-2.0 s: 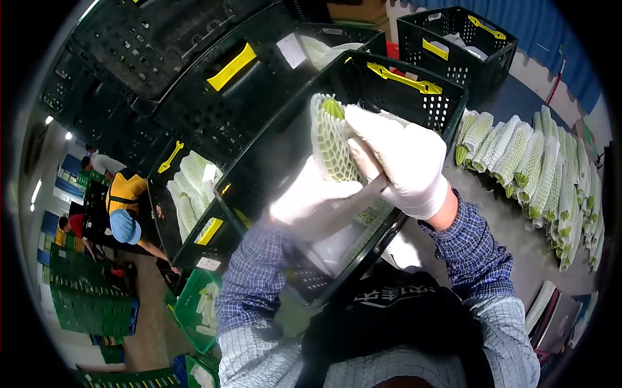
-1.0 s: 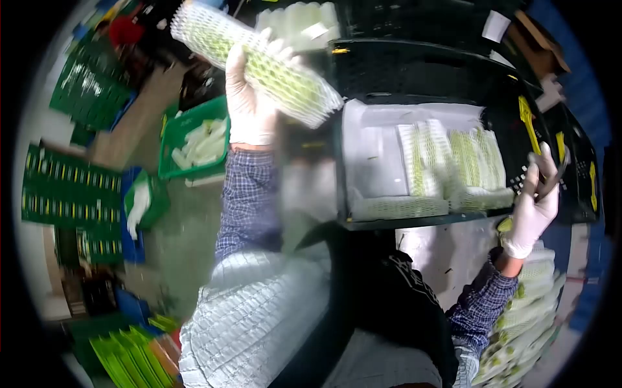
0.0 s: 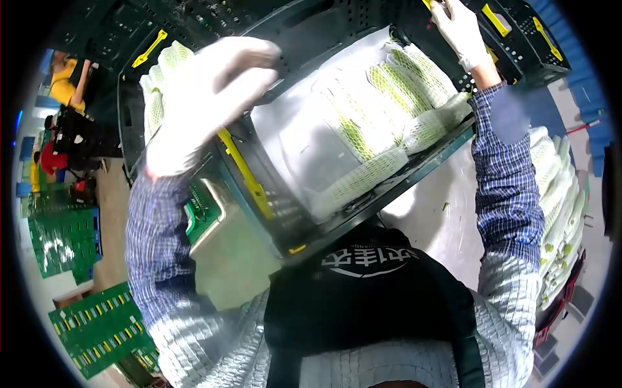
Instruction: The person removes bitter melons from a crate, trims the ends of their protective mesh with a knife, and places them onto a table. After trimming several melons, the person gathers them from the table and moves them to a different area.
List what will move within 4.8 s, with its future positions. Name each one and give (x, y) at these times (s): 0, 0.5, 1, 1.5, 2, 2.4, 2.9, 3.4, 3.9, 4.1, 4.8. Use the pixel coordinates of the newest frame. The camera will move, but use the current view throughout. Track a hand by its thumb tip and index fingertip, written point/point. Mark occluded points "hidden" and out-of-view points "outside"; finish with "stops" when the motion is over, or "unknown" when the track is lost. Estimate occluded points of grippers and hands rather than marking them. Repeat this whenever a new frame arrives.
curved knife: (440, 5) outside outside outside (328, 55) (377, 89) (284, 203) (291, 202) (318, 262) (290, 266) (511, 36)
bitter melon in white mesh: (348, 126) (348, 126) (341, 110) (346, 51) (305, 52) (267, 53) (324, 60) (340, 87) (262, 72) (215, 85) (312, 70)
left hand: (264, 78)/(268, 55) (352, 123)/(345, 126) (350, 108)/(342, 106) (362, 90)/(358, 51) (350, 92)/(350, 34) (280, 107)/(325, 49) (336, 85)/(324, 31) (347, 97)/(324, 37) (300, 99)/(321, 40) (235, 110)/(298, 48) (330, 115)/(355, 45)
right hand: outside (423, 5)/outside (425, 8)/outside (438, 4)/outside (351, 26)/outside (337, 94)/(326, 6) (318, 149)/(278, 112) (319, 153)/(298, 143) (339, 178)/(307, 151) (302, 184)/(307, 81) (417, 36)/outside

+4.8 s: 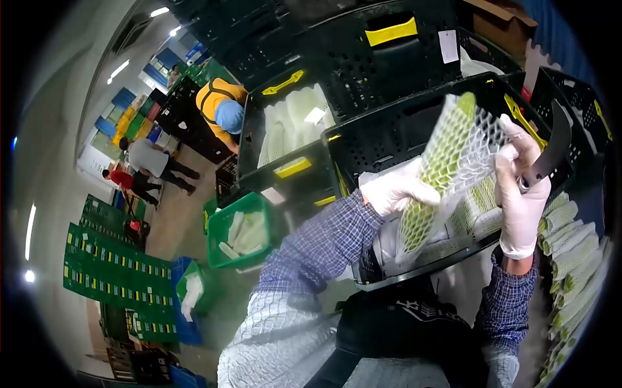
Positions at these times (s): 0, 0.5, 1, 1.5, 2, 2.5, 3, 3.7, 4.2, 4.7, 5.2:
curved knife: (551, 155) (541, 148) (483, 197) (471, 182) (478, 198) (398, 200) (424, 220) (533, 209) (536, 271) (532, 301) (529, 318)
bitter melon in white mesh: (437, 173) (422, 147) (458, 161) (462, 163) (460, 161) (445, 152) (448, 157) (535, 220) (512, 383) outside outside
left hand: (437, 201)/(459, 154) (393, 126)/(425, 127) (404, 133)/(438, 140) (415, 140)/(447, 147) (421, 143)/(445, 150) (429, 182)/(431, 163) (451, 189)/(442, 155) (498, 127)/(490, 130) (525, 385)/(542, 365) (479, 373)/(493, 365) (500, 219)/(509, 224)
right hand: (496, 158)/(503, 122) (519, 151)/(516, 130) (499, 199)/(513, 162) (493, 181)/(511, 140) (490, 192)/(504, 160) (430, 205)/(431, 183) (451, 220)/(452, 198) (507, 264)/(511, 217) (502, 385)/(509, 386) (512, 384)/(524, 386) (515, 326)/(527, 317)

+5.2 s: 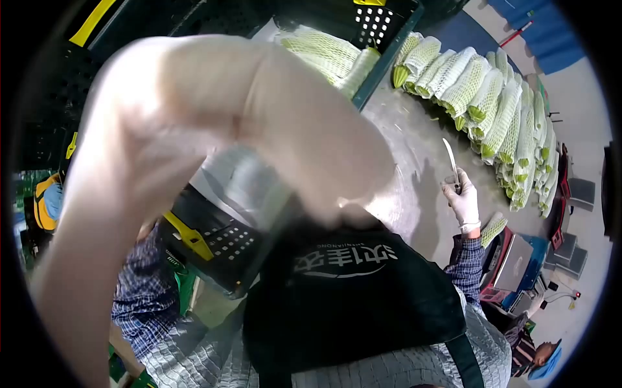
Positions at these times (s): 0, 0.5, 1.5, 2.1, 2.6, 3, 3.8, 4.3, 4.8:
curved knife: (454, 170) (436, 156) (430, 158) outside (178, 269) (238, 5) (160, 21) (108, 43) hidden
bitter melon in white mesh: hidden (269, 110) (237, 47) (176, 26) (183, 1) (140, 71) (268, 153) (244, 142) (195, 158)
left hand: (258, 182)/(321, 140) (292, 118)/(288, 126) (230, 72)/(240, 54) (230, 155)/(232, 51) (235, 156)/(241, 75) (164, 218)/(236, 128) (240, 157)/(228, 96) (209, 93)/(208, 55) (215, 88)/(215, 57)
right hand: (444, 186)/(451, 169) (431, 178)/(429, 169) (431, 176)/(430, 165) unknown

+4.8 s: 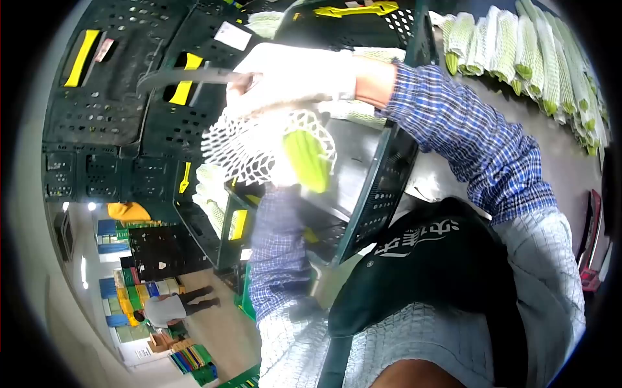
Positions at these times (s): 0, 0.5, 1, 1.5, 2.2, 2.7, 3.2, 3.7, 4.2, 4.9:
curved knife: (199, 76) (214, 39) outside (309, 123) (326, 100) (361, 20) (278, 91) (553, 194) (544, 184) (530, 171)
bitter melon in white mesh: (287, 145) (226, 135) (222, 125) (239, 120) (253, 127) (252, 134) (277, 67) (560, 179) (571, 197) (594, 171)
bitter melon in white mesh: (364, 114) (364, 114) (364, 114) (364, 114) (364, 114) (364, 114) (364, 114) (364, 114) (364, 114) (368, 130)
left hand: (296, 113)/(290, 94) (317, 125)/(310, 106) (283, 117)/(280, 93) (261, 118)/(275, 100) (295, 113)/(301, 102) (268, 117)/(279, 101) (232, 153)/(297, 104) (343, 121)/(352, 102) (329, 121)/(328, 121) (365, 142)/(371, 123)
right hand: (234, 117)/(242, 115) (216, 96)/(224, 94) (257, 26)/(251, 22) (321, 87)/(293, 61) (350, 74)/(314, 52) (353, 30)/(335, 13) (331, 150)/(312, 85) (544, 202)/(562, 187) (570, 206)/(583, 195) (530, 167)/(530, 149)

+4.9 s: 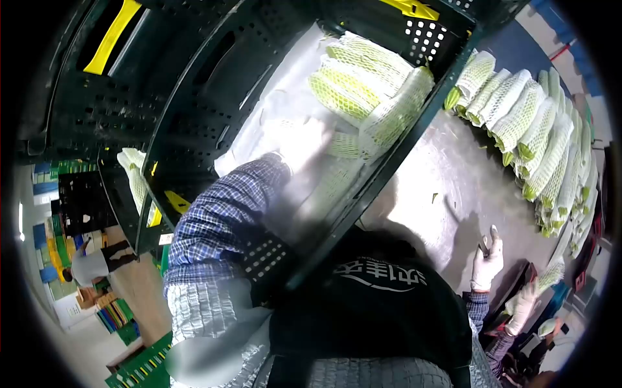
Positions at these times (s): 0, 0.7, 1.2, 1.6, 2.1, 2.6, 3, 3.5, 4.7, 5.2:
curved knife: (484, 244) (510, 199) (230, 291) (217, 307) (264, 276) (245, 309) (274, 233) (432, 93) (461, 37) (318, 119)
bitter melon in white mesh: (326, 141) (249, 107) (202, 266) (220, 242) (176, 224) (208, 235) (214, 218) (252, 236) (205, 164) (254, 209)
left hand: (317, 152)/(331, 132) (266, 150)/(250, 97) (291, 236)/(262, 128) (273, 219)/(261, 119) (239, 231)/(221, 111) (241, 205)/(252, 132) (268, 250)/(257, 127) (282, 251)/(275, 144) (292, 231)/(293, 158) (310, 224)/(306, 153)
right hand: (485, 240)/(494, 226) (491, 195)/(494, 177) (262, 229)/(202, 198) (264, 277)/(207, 266) (303, 241)/(230, 232) (269, 263)/(224, 256) (318, 191)/(253, 147) (435, 96)/(423, 53) (342, 81)/(311, 17) (374, 117)/(364, 45)

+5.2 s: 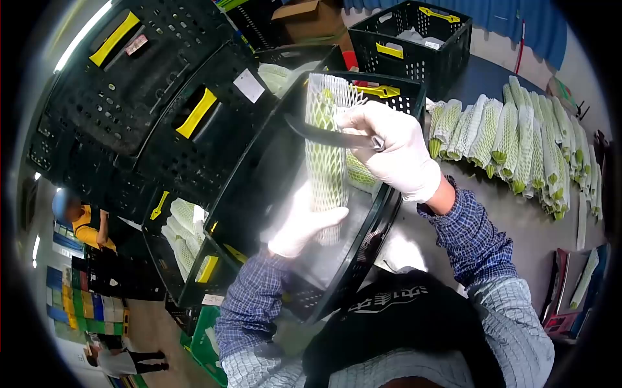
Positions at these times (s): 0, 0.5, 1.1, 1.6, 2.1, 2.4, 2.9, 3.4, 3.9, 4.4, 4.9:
curved knife: (340, 139) (361, 136) (396, 144) (322, 246) (346, 219) (432, 176) (506, 219) (515, 233) (520, 240) (457, 241) (486, 244)
bitter melon in white mesh: (327, 157) (334, 155) (339, 157) (336, 161) (303, 166) (307, 148) (503, 187) (536, 267) (546, 274) stops
left hand: (344, 213)/(337, 181) (348, 216)/(339, 183) (348, 218)/(341, 182) (345, 221)/(342, 185) (313, 202)/(328, 180) (323, 199)/(331, 176) (395, 231)/(386, 157) (326, 176)/(324, 168) (330, 177)/(329, 170) (373, 134)/(378, 117) (507, 127)/(498, 119)
right hand: (356, 137)/(347, 116) (368, 133)/(367, 77) (363, 158)/(352, 109) (355, 236)/(340, 221) (363, 210)/(347, 146) (394, 175)/(408, 128) (486, 221)/(506, 185) (531, 272)/(548, 267) (518, 253)/(526, 242) (458, 252)/(461, 239) (527, 237)/(532, 222)

